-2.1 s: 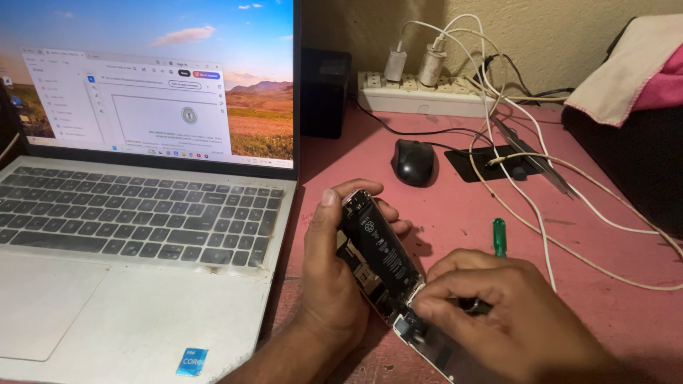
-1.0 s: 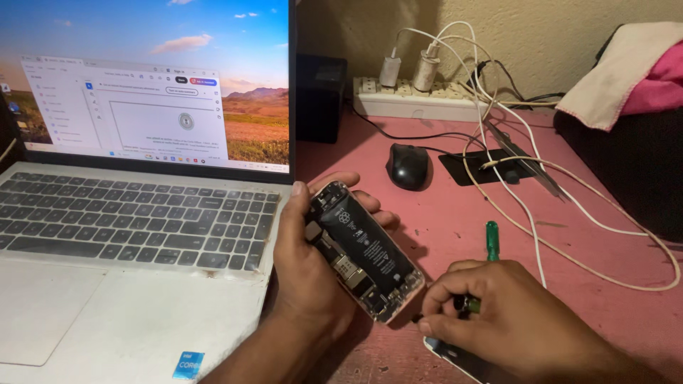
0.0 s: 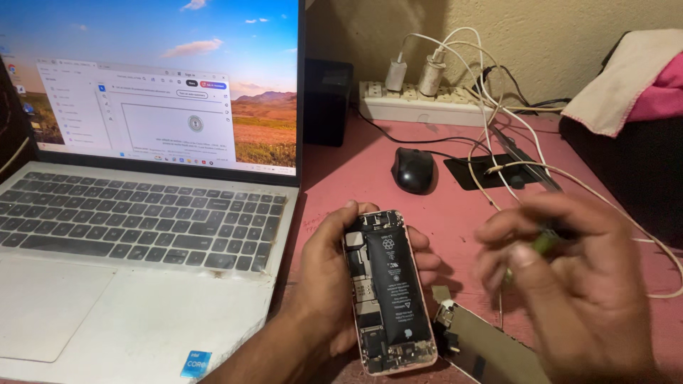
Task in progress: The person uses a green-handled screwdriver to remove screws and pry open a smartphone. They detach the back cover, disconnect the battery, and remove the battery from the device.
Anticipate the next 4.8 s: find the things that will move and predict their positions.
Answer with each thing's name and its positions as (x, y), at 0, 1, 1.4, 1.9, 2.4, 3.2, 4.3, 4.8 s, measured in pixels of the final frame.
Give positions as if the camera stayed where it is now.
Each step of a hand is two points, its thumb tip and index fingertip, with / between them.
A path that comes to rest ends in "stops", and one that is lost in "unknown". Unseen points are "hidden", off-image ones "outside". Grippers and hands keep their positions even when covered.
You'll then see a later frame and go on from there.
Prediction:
opened smartphone body: (388, 292) (417, 248) (418, 246) (407, 240) (388, 232) (369, 226) (357, 225) (359, 227)
black phone battery: (398, 284) (430, 250) (428, 241) (415, 231) (398, 226) (379, 219) (366, 216) (368, 218)
lime green precision screwdriver: (536, 250) (498, 272) (513, 231) (542, 233) (470, 255) (421, 254) stops
dark green-handled screwdriver: (502, 288) (502, 288) (502, 288) (502, 288) (502, 288) (524, 215) hidden hidden
left hand: (350, 208)/(419, 245) (415, 238)/(430, 212) (418, 258)/(418, 213) (400, 245)/(395, 203) (384, 243)/(369, 186) (364, 213)/(355, 187) (362, 242)/(341, 190) (370, 247)/(348, 173)
right hand: (527, 251)/(539, 198) (454, 291)/(454, 262) (514, 229)/(516, 166) (521, 230)/(592, 171) (459, 261)/(465, 247) (518, 239)/(504, 224) (454, 289)/(419, 237) (438, 277)/(410, 239)

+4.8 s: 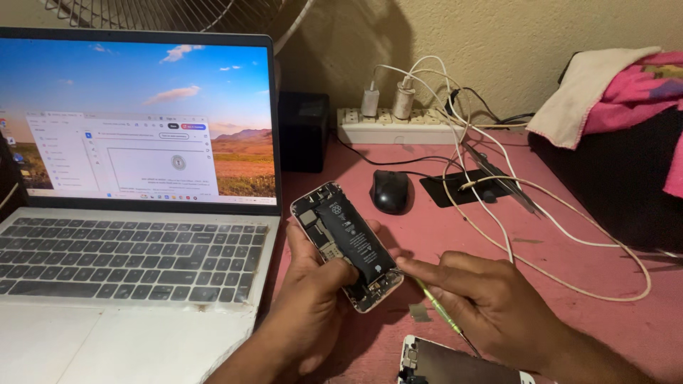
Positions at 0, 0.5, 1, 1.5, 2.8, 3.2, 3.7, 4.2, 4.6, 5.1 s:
opened smartphone body: (347, 247) (342, 234) (340, 236) (342, 236) (347, 243) (356, 250) (336, 234) (338, 235) (336, 236) (356, 252)
black phone battery: (354, 238) (348, 226) (350, 234) (353, 235) (358, 241) (368, 251) (348, 235) (349, 236) (348, 237) (368, 254)
dark green-handled screwdriver: hidden (452, 285) hidden hidden (463, 309) (467, 308) (409, 269) (428, 284) (445, 297) (467, 315)
left hand: (358, 267)/(333, 196) (358, 269)/(308, 206) (389, 286)/(310, 188) (391, 285)/(310, 186) (389, 293)/(330, 200) (399, 303)/(326, 190) (382, 285)/(308, 186) (384, 283)/(314, 189) (381, 283)/(311, 190) (386, 299)/(343, 200)
right hand: (428, 292)/(398, 256) (441, 305)/(406, 254) (428, 315)/(395, 271) (429, 307)/(400, 272) (427, 304)/(397, 279) (429, 319)/(409, 303) (453, 305)/(406, 260) (446, 314)/(401, 270) (444, 326)/(408, 271) (424, 318)/(392, 291)

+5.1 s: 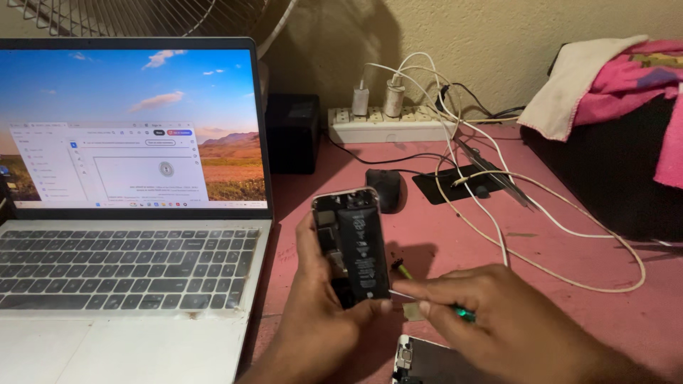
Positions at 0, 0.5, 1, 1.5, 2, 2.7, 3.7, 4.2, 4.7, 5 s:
opened smartphone body: (352, 252) (355, 258) (364, 257) (379, 267) (386, 269) (379, 258) (353, 238) (358, 248) (357, 260) (362, 261)
black phone battery: (364, 254) (366, 260) (375, 260) (389, 270) (398, 273) (391, 260) (364, 240) (369, 249) (368, 262) (374, 263)
dark green-handled screwdriver: (460, 313) (451, 315) (458, 312) (464, 315) (469, 313) (464, 310) (473, 314) (411, 284) (459, 308) (468, 298)
left hand: (384, 298)/(337, 200) (384, 312)/(334, 195) (390, 318)/(339, 191) (403, 335)/(367, 211) (414, 344)/(380, 215) (402, 321)/(360, 208) (388, 292)/(334, 196) (393, 306)/(339, 203) (385, 321)/(343, 211) (391, 330)/(354, 216)
right hand: (423, 316)/(390, 290) (412, 323)/(392, 304) (414, 319)/(400, 316) (418, 329)/(414, 336) (433, 327)/(428, 348) (422, 315)/(426, 324) (424, 307)/(390, 257) (421, 301)/(397, 268) (414, 307)/(388, 284) (420, 306)/(397, 298)

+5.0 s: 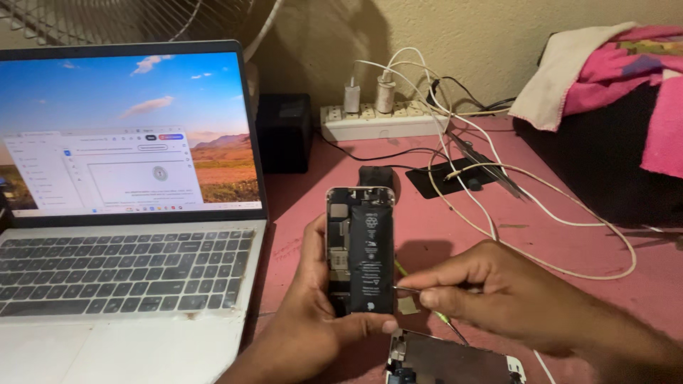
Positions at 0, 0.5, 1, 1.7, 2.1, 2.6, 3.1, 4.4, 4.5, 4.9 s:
opened smartphone body: (361, 257) (368, 263) (375, 262) (377, 256) (374, 239) (373, 245) (389, 265) (365, 241) (379, 258) (392, 268)
black phone battery: (372, 259) (377, 265) (386, 263) (389, 258) (384, 242) (383, 247) (399, 270) (376, 241) (392, 263) (407, 273)
dark green-handled screwdriver: (466, 290) (471, 293) (423, 293) (468, 291) (411, 275) (436, 287) (464, 299) (484, 257) (469, 255) (420, 249)
left hand: (391, 324)/(351, 213) (397, 322)/(354, 210) (403, 331)/(366, 212) (395, 323)/(365, 208) (393, 301)/(349, 199) (393, 305)/(368, 217) (397, 331)/(399, 255) (374, 296)/(339, 191) (380, 308)/(361, 209) (388, 312)/(388, 229)
right hand: (419, 300)/(397, 293) (437, 311)/(410, 296) (444, 298)/(417, 294) (431, 297)/(404, 293) (446, 303)/(428, 273) (452, 317)/(418, 266) (434, 307)/(413, 315) (431, 288)/(427, 244) (413, 333)/(417, 226) (417, 330)/(430, 217)

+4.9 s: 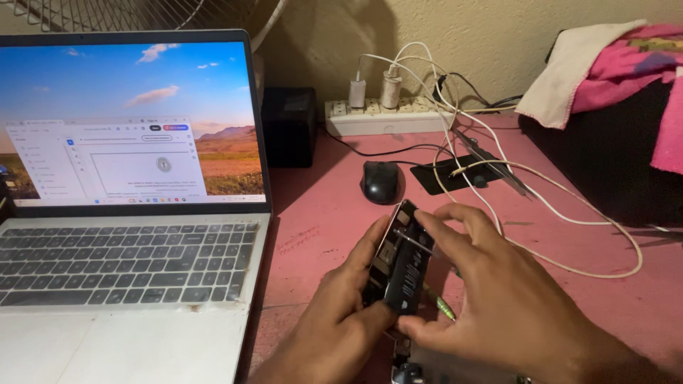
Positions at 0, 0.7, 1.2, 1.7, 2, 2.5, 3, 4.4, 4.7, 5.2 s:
opened smartphone body: (394, 265) (396, 269) (395, 275) (394, 278) stops
black phone battery: (409, 270) (409, 274) (416, 279) (416, 281) (417, 282) (418, 282) (423, 283) (398, 269) (412, 278) (428, 282)
dark green-handled screwdriver: (422, 246) (431, 276) (443, 280) (440, 281) (438, 280) (440, 281) (445, 280) hidden (468, 354) (496, 327)
left hand: (390, 308)/(390, 226) (393, 305)/(385, 217) (395, 312)/(376, 227) (399, 315)/(384, 225) (399, 315)/(383, 229) (402, 310)/(382, 228) (401, 312)/(384, 230) (374, 278)/(367, 213) (384, 272)/(374, 211) (381, 268)/(374, 220)
right hand: (417, 326)/(432, 214) (414, 311)/(416, 215) (426, 316)/(412, 236) (425, 318)/(411, 240) (427, 320)/(402, 239) (427, 318)/(407, 237) (427, 312)/(405, 235) (433, 313)/(420, 286) (450, 312)/(436, 288) (445, 324)/(452, 297)

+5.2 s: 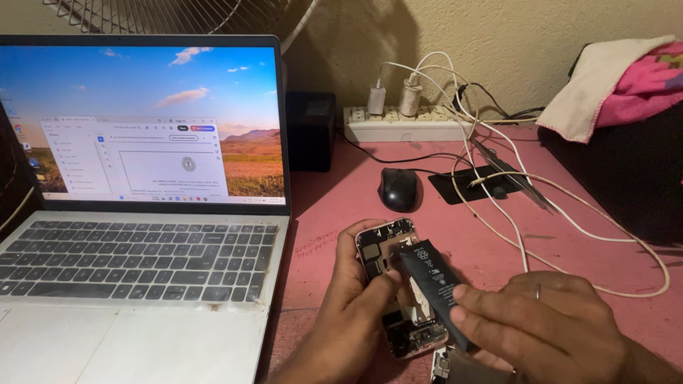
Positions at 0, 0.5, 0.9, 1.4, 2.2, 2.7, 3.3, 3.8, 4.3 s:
opened smartphone body: (401, 289) (402, 296) (400, 296) (401, 292) (395, 297) (418, 300) (394, 273) (382, 267) (362, 314)
black phone battery: (441, 292) (452, 263) (455, 237) (444, 241) (414, 271) (416, 329) (388, 314) (385, 290) (392, 329)
dark green-handled screwdriver: (510, 342) (541, 315) (528, 272) (510, 247) (506, 297) (464, 304) (430, 358) (498, 259) (476, 278)
left hand: (393, 275)/(387, 227) (394, 272)/(390, 223) (383, 260)/(394, 235) (393, 267)/(393, 225) (390, 269)/(391, 230) (408, 279)/(420, 263) (380, 240)/(395, 226) (367, 238)/(376, 219) (381, 295)/(391, 239)
right hand: (458, 336)/(466, 309) (497, 272)/(483, 256) (499, 251)/(490, 244) (469, 254)/(475, 241) (447, 310)/(435, 270) (446, 302)/(423, 272) (435, 367)/(433, 352) (466, 253)/(453, 232) (441, 295)/(455, 278)

